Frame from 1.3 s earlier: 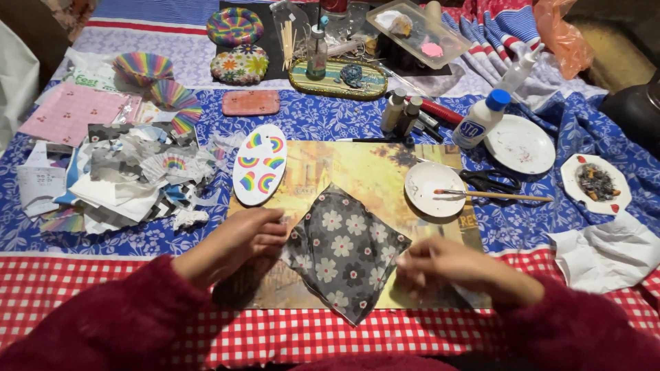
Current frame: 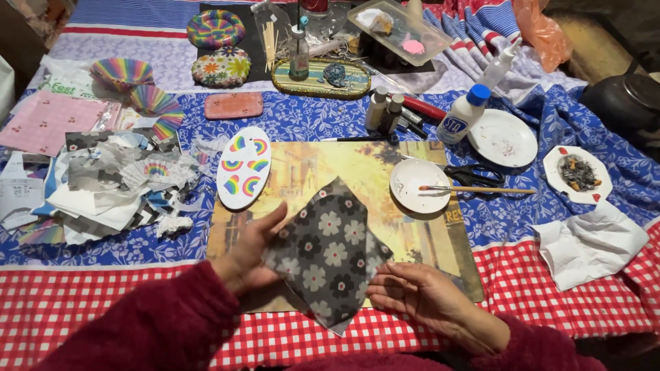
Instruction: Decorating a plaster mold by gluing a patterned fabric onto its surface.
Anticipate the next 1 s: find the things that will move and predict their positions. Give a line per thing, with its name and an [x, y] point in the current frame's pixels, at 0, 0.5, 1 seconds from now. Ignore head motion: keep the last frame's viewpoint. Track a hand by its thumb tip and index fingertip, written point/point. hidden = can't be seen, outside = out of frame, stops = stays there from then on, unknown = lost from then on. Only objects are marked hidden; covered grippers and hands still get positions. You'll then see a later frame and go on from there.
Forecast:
dark gray floral fabric-covered mold: [329, 256] [340, 240] [317, 231]
left hand: [285, 203]/[321, 222] [255, 192]/[327, 201] [224, 194]/[283, 183]
right hand: [393, 264]/[379, 271] [400, 237]/[385, 230] [376, 230]/[369, 220]

